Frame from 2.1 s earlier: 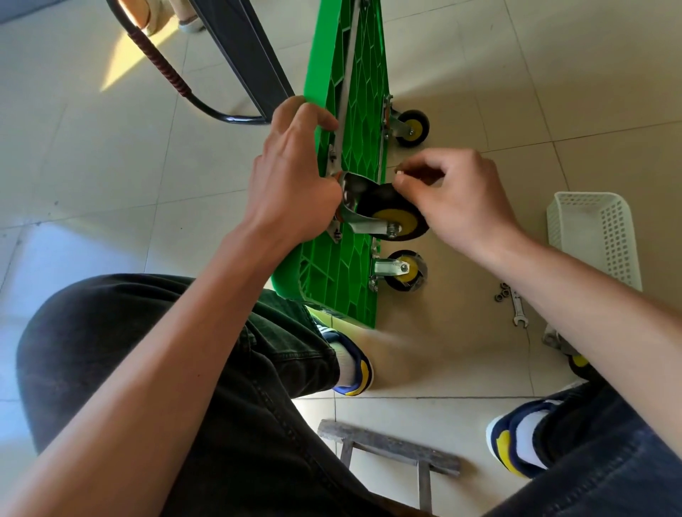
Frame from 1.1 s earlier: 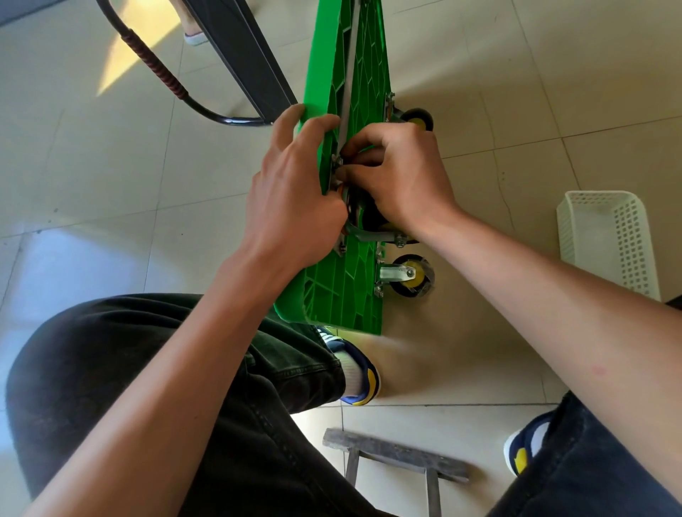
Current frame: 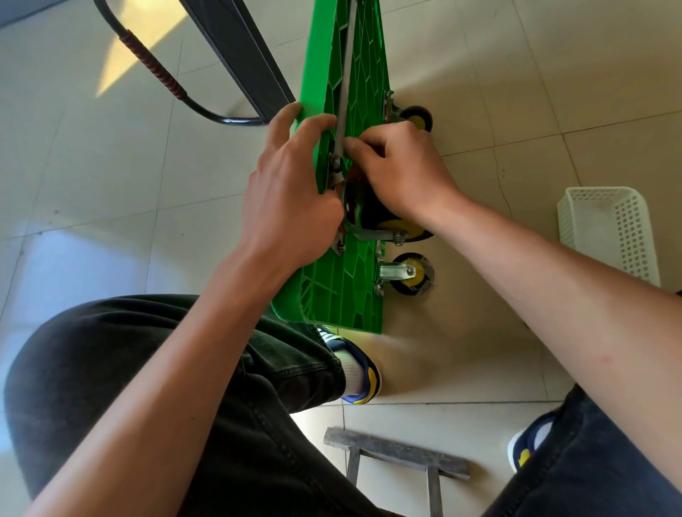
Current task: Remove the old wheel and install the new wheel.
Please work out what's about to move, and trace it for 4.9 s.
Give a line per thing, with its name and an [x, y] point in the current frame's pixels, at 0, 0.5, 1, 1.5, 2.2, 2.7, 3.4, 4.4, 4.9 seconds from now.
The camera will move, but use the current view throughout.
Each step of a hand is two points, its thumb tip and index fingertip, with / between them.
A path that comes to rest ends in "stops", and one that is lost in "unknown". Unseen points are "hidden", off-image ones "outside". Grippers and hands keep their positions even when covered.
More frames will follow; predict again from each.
right hand: [345, 138]/[352, 168] [336, 155]/[340, 164] [335, 171]/[343, 153] [344, 145]/[354, 173] [338, 144]/[358, 182] [334, 165]/[340, 161] [338, 168]/[339, 155] [335, 166]/[341, 156] [331, 158]/[329, 157]

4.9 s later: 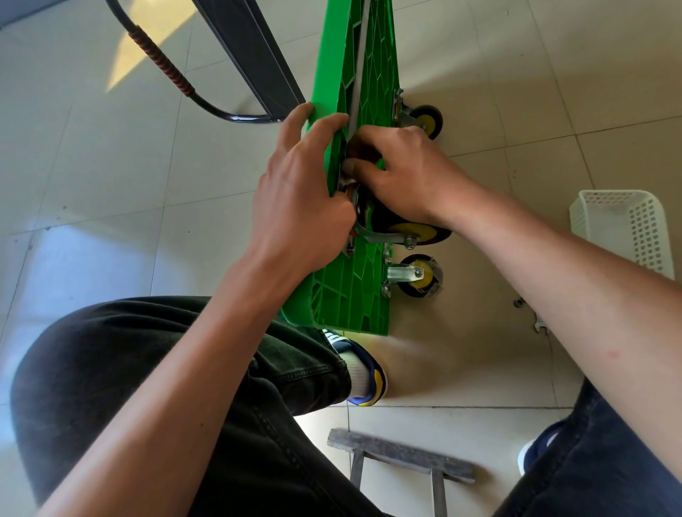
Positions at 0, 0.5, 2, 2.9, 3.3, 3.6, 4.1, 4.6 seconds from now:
small metal hex nut: [518, 303] [518, 303] [518, 303] [518, 303] [518, 303] [515, 304] [525, 290] [563, 271]
left hand: [337, 192]/[340, 112] [336, 191]/[339, 111] [412, 180]/[411, 126] [504, 306]/[506, 296] [487, 306]/[491, 301] [475, 315]/[480, 310] [479, 306]/[485, 296] [482, 294]/[500, 264]
right hand: [344, 159]/[341, 157] [345, 151]/[344, 165] [489, 184]/[481, 186] [546, 315]/[541, 308] [514, 300]/[525, 307] [511, 302]/[513, 311] [517, 297]/[526, 289] [549, 273]/[566, 257]

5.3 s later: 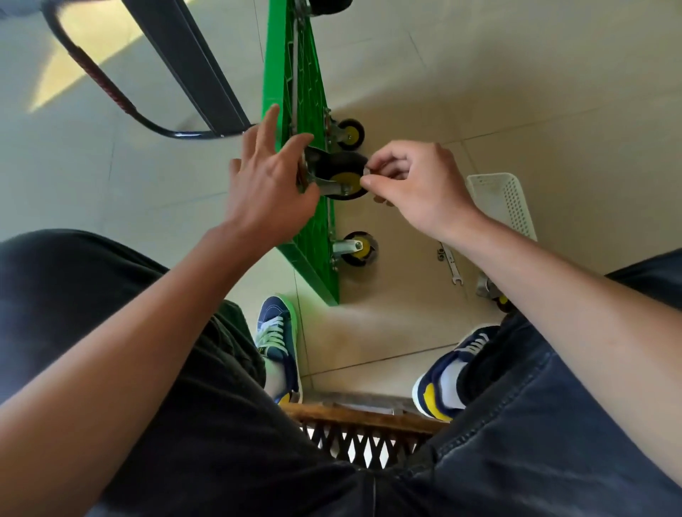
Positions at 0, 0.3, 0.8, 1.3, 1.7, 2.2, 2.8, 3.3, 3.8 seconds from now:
small metal hex nut: [367, 172] [340, 168] [309, 172] [302, 173] [298, 174] stops
left hand: [311, 186]/[307, 137] [291, 179]/[281, 114] [285, 169]/[283, 112] stops
right hand: [362, 177]/[366, 171] [336, 173]/[342, 168] [310, 181]/[311, 170] [304, 182]/[301, 171] [301, 182]/[295, 170] [302, 182]/[293, 170] [299, 177]/[293, 170] stops

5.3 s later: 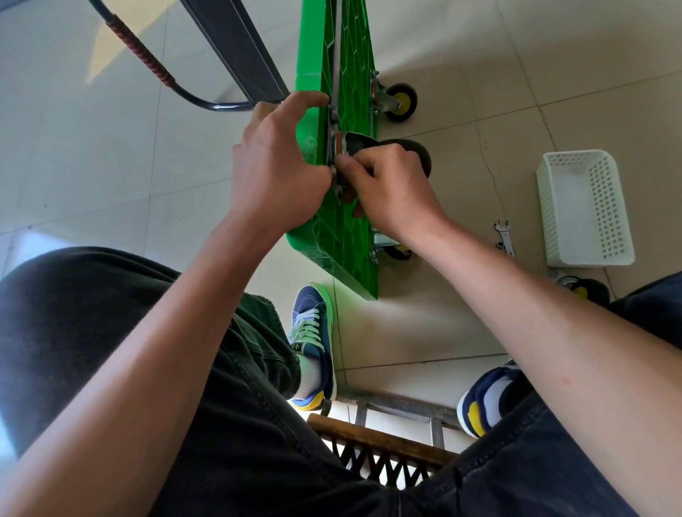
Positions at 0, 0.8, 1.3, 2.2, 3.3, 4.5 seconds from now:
right hand: [339, 155]/[349, 191] [336, 157]/[357, 198] [342, 184]/[339, 170] [338, 177]/[336, 168] [331, 166]/[338, 191] [335, 183]/[334, 169]

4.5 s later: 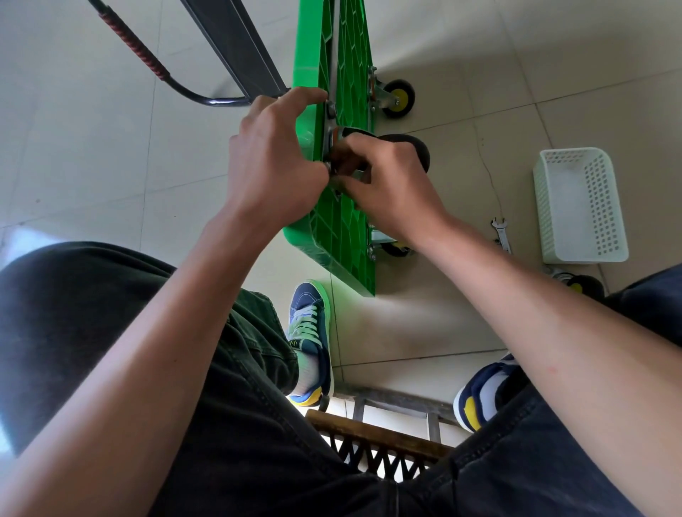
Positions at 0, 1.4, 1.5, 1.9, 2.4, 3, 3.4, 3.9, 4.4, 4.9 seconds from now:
small metal hex nut: hidden hidden hidden [499, 245] [499, 245] [497, 244] [492, 231] [477, 191] [387, 185] [344, 192]
left hand: [309, 162]/[319, 88] [410, 164]/[409, 127] [448, 190]/[454, 158] [490, 258]/[498, 244] [473, 270]/[474, 264] [464, 262]/[463, 258] [462, 247]/[460, 236] [457, 227]/[463, 189] [342, 171]/[334, 129] [314, 195]/[339, 161]
right hand: [335, 178]/[333, 165] [447, 191]/[441, 185] [477, 205]/[470, 198] [518, 253]/[513, 251] [501, 263]/[505, 254] [493, 246]/[493, 246] [487, 237]/[489, 232] [476, 199]/[475, 191] [384, 187]/[386, 181] [348, 198]/[343, 192]

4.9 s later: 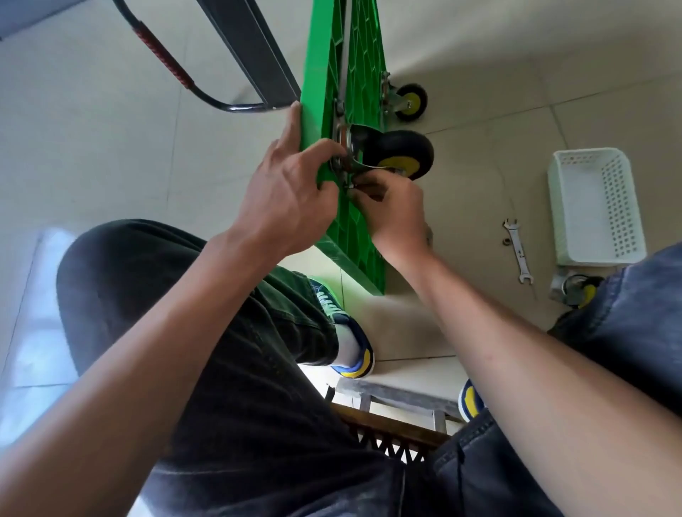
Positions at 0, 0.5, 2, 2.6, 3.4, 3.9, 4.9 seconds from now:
left hand: [319, 186]/[345, 155] [323, 182]/[339, 161] [325, 179]/[337, 164] stops
right hand: [354, 193]/[349, 187] [352, 193]/[347, 186] [354, 187]/[349, 189] [362, 187]/[358, 188] [358, 189]/[356, 193] [353, 176]/[356, 209] [349, 178]/[353, 206]

